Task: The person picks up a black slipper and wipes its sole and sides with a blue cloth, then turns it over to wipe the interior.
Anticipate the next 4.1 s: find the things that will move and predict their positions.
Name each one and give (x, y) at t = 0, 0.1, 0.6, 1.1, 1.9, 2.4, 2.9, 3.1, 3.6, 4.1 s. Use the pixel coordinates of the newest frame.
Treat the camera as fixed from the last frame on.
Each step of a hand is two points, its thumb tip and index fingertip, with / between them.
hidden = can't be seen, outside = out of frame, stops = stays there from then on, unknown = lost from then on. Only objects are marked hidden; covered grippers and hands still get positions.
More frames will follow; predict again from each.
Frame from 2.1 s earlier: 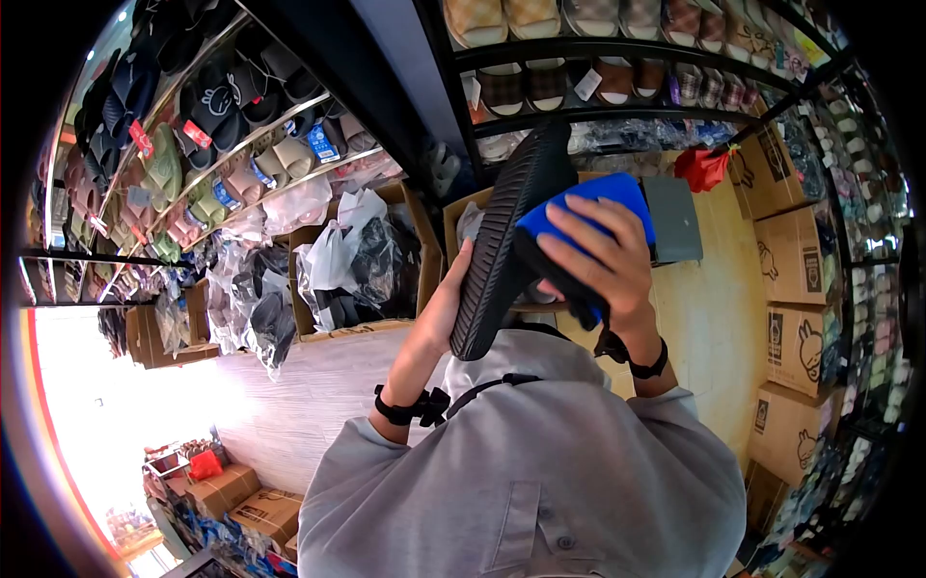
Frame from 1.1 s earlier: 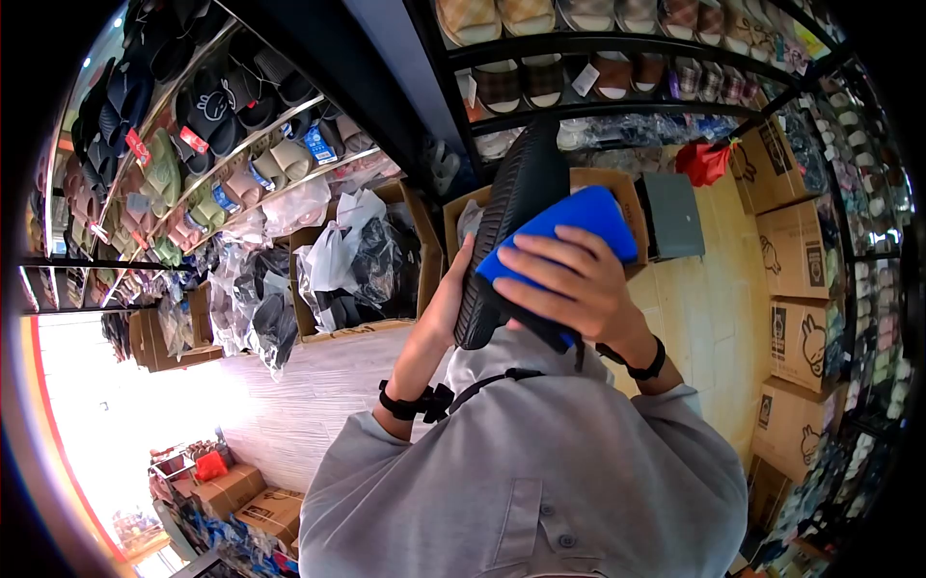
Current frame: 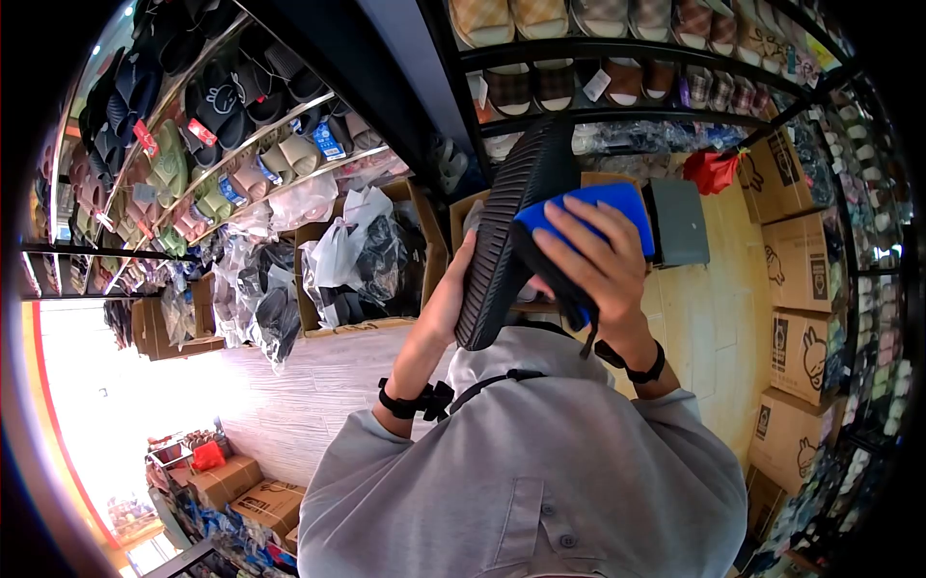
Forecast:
black slipper: (505, 230) (511, 224) (511, 228) (506, 225) (504, 233) (511, 237) (514, 237) (512, 248) (504, 248) (512, 248)
blue cloth with black edge: (584, 243) (571, 255) (566, 259) (565, 256) (563, 261) (557, 272) (566, 268) (598, 248) (584, 252) (584, 257)
right hand: (532, 276)/(534, 234) (525, 297)/(517, 261) (523, 303)/(506, 274) (513, 302)/(501, 265) (517, 302)/(503, 268) (512, 314)/(502, 286) (522, 308)/(509, 281) (542, 272)/(550, 231) (532, 287)/(534, 250) (536, 299)/(537, 267)

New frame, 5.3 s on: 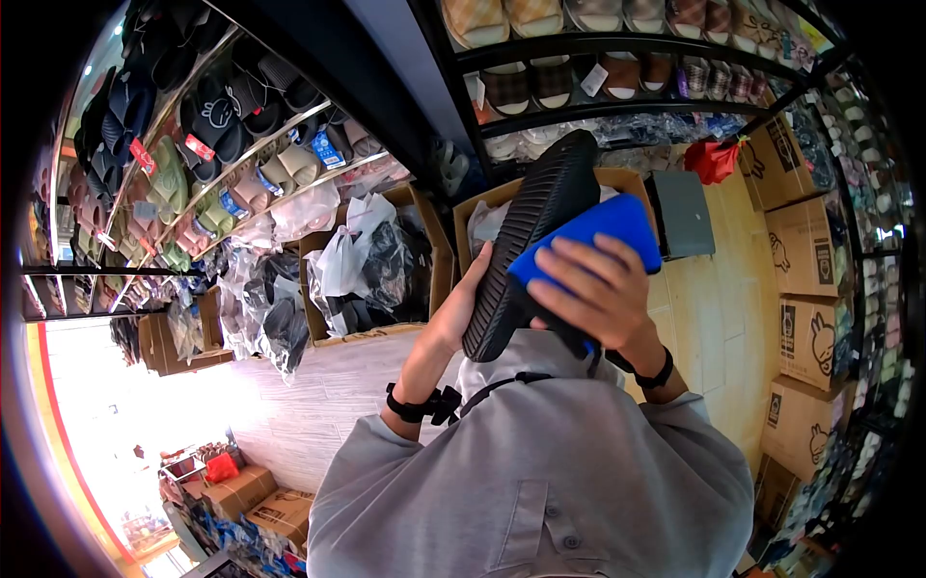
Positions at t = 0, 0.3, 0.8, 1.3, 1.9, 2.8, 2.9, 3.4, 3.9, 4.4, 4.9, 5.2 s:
black slipper: (527, 238) (528, 239) (511, 243) (516, 243) (523, 232) (502, 238) (517, 233) (506, 225) (504, 224) (497, 231) (504, 232) (495, 240)
blue cloth with black edge: (587, 262) (583, 269) (588, 244) (597, 238) (557, 281) (585, 251) (550, 283) (548, 275) (538, 281) (536, 281) (537, 288) (587, 238)
left hand: (480, 239)/(528, 250) (480, 233)/(529, 263) (472, 232)/(523, 262) (474, 243)/(521, 258) (469, 234)/(517, 243) (460, 244)/(504, 251) (451, 237)/(496, 244) (442, 237)/(493, 241) (432, 238)/(484, 241) (440, 246)/(490, 257) (443, 238)/(493, 250) (442, 240)/(493, 247)
right hand: (538, 311)/(534, 281) (538, 312)/(532, 283) (546, 283)/(539, 246) (547, 273)/(547, 232) (523, 321)/(502, 304) (530, 294)/(526, 258) (511, 326)/(485, 309) (507, 309)/(485, 282) (494, 319)/(469, 297) (496, 318)/(470, 295) (499, 327)/(469, 309) (526, 275)/(525, 235)

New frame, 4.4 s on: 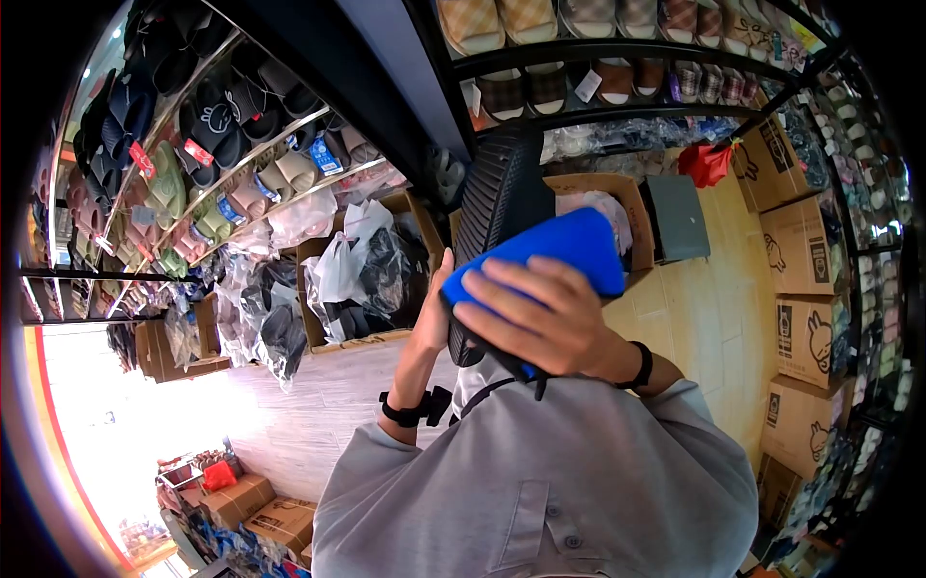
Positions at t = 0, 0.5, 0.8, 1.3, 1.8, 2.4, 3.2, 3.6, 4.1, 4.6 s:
blue cloth with black edge: (535, 280) (536, 287) (584, 236) (585, 243) (582, 248) (560, 274) (560, 279) (561, 278) (556, 287) (565, 275)
right hand: (496, 317)/(471, 294) (499, 326)/(469, 308) (525, 274)/(524, 234) (537, 286)/(523, 255) (538, 291)/(517, 265) (525, 323)/(500, 305) (521, 325)/(499, 304) (523, 322)/(500, 300) (522, 326)/(497, 309) (527, 319)/(507, 298)

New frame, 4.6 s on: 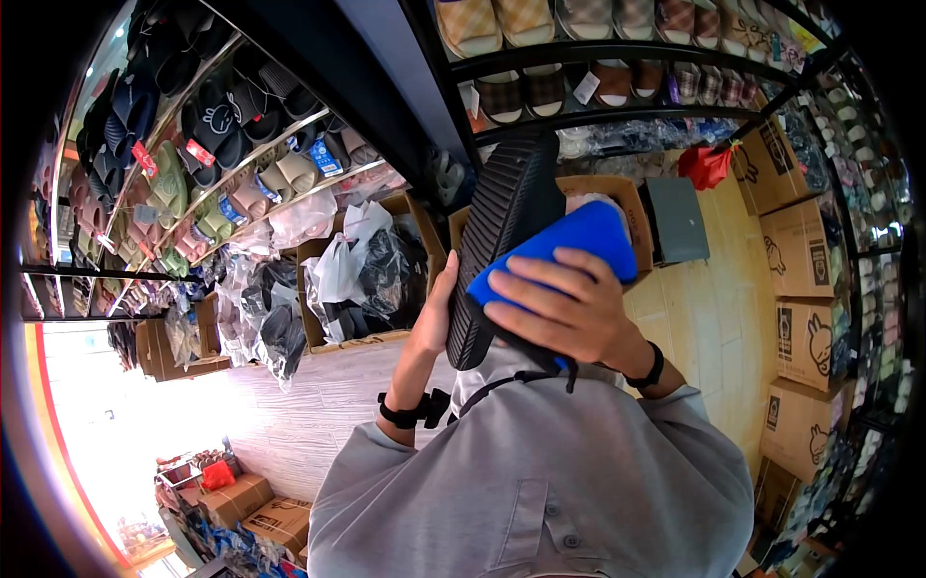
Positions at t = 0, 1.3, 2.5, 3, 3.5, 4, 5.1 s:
blue cloth with black edge: (556, 273) (578, 249) (547, 284) (564, 278) (568, 267) (584, 250) (597, 244)
left hand: (446, 250)/(492, 255) (445, 248)/(492, 256) (432, 245)/(487, 240) (442, 250)/(489, 247) (442, 250)/(490, 250) (441, 253)/(493, 257) (453, 255)/(500, 273)
right hand: (519, 317)/(498, 295) (528, 270)/(534, 224) (514, 323)/(492, 309) (524, 313)/(511, 292) (528, 311)/(518, 286) (535, 286)/(537, 252) (535, 279)/(551, 235)

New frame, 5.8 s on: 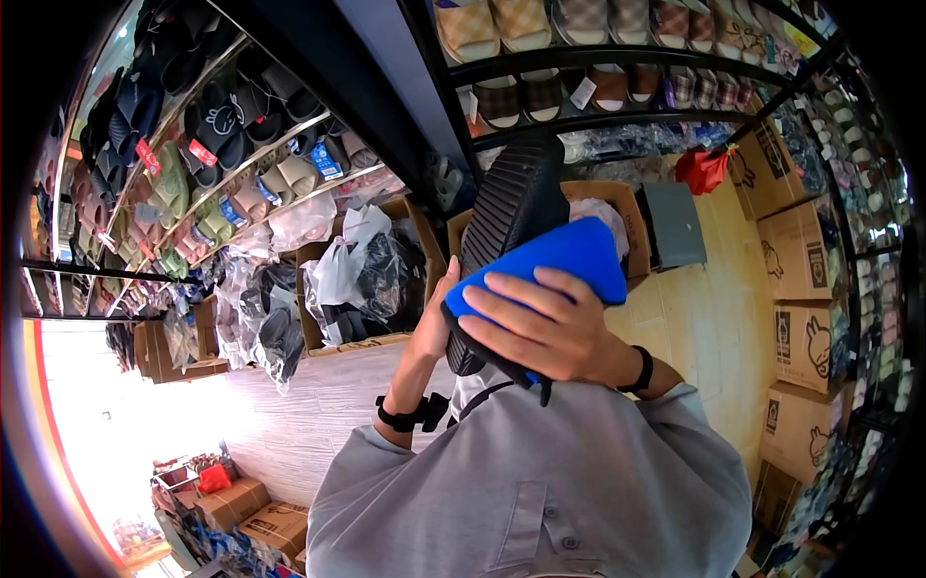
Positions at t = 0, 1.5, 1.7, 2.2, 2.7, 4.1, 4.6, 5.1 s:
black slipper: (506, 244) (501, 235) (488, 237) (468, 240) (461, 233) (457, 248) (452, 240) (419, 260)
blue cloth with black edge: (538, 289) (521, 303) (566, 238) (522, 247) (511, 219) (443, 286) (466, 289) (421, 325)
left hand: (437, 250)/(490, 262) (442, 239)/(500, 243) (441, 247)/(498, 254) (408, 265)/(467, 260) (402, 261)/(457, 257) (411, 248)/(455, 260) (404, 238)/(458, 245) (363, 257)/(413, 256)
right hand: (498, 330)/(474, 307) (486, 350)/(458, 332) (515, 282)/(504, 245) (493, 297)/(466, 274) (474, 274)/(459, 240) (423, 318)/(393, 293) (442, 325)/(410, 302) (400, 354)/(369, 337)

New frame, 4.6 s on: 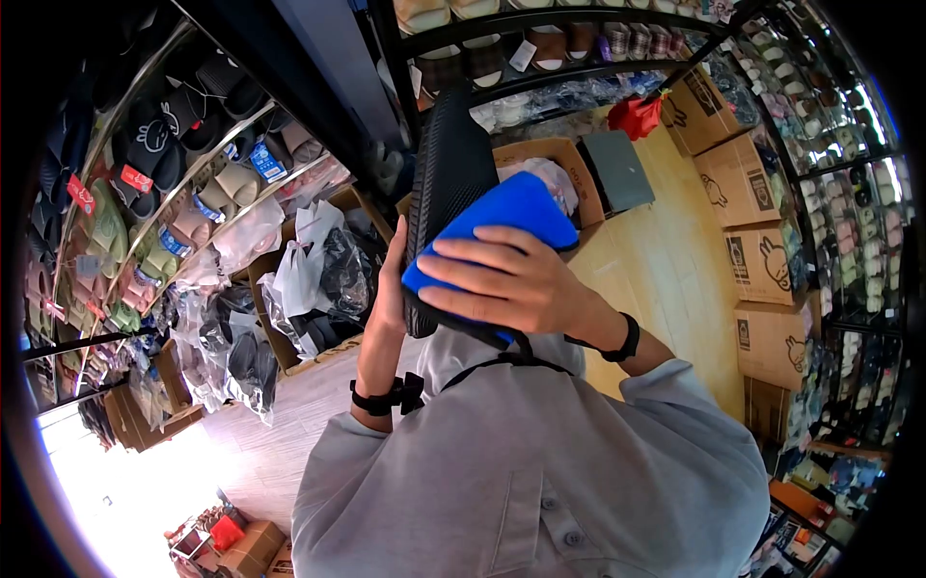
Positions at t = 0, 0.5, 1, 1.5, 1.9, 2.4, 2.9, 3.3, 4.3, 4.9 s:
black slipper: (444, 208) (418, 233) (416, 237) (427, 228) (413, 215) (397, 204) (407, 209) (416, 208) (422, 208) (406, 212)
blue cloth with black edge: (492, 249) (453, 298) (447, 291) (447, 290) (443, 267) (447, 233) (461, 231) (457, 259) (471, 249) (474, 234)
left hand: (393, 215)/(450, 212) (352, 244)/(411, 230) (362, 256)/(418, 252) (365, 236)/(417, 231) (356, 236)/(413, 231) (345, 221)/(403, 216) (352, 222)/(408, 223) (358, 219)/(412, 216) (364, 217)/(415, 210) (357, 226)/(411, 225)
right hand: (471, 293)/(434, 275) (431, 337)/(396, 326) (419, 331)/(389, 311) (411, 335)/(383, 314) (411, 322)/(381, 296) (417, 281)/(387, 255) (439, 271)/(406, 252) (438, 309)/(404, 300) (453, 294)/(420, 289) (459, 273)/(425, 256)

